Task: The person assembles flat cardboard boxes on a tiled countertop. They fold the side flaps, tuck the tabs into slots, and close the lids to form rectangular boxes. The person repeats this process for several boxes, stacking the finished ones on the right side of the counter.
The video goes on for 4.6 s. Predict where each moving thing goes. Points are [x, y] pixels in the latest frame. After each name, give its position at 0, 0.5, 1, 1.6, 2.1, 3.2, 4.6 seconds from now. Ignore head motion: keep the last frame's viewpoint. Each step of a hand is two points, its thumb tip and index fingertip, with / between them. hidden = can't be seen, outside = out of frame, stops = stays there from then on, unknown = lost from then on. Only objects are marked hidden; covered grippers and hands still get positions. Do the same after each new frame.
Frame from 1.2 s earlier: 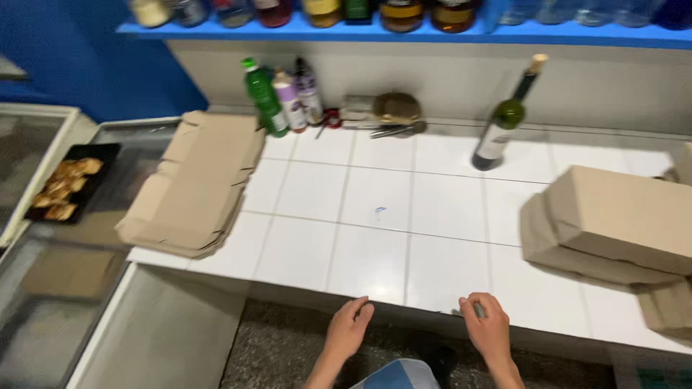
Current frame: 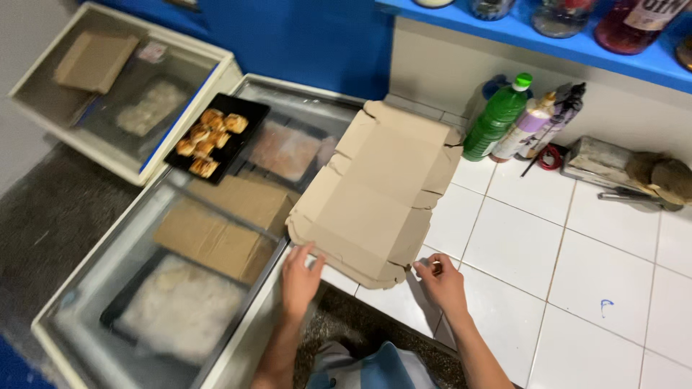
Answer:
flat cardboard box blank: [375, 190] [375, 190] [373, 193] [414, 227] [531, 306] [550, 284] [556, 277]
left hand: [321, 258]/[315, 246] [313, 208]/[304, 199] [308, 194]/[306, 195] [337, 225]/[347, 202] [449, 304]/[450, 280] outside/[568, 357] outside/[581, 366]
right hand: [414, 266]/[426, 265] [404, 257]/[417, 257] [414, 250]/[418, 251] [461, 303]/[476, 279] outside outside/[596, 371] [576, 360]/[574, 380]

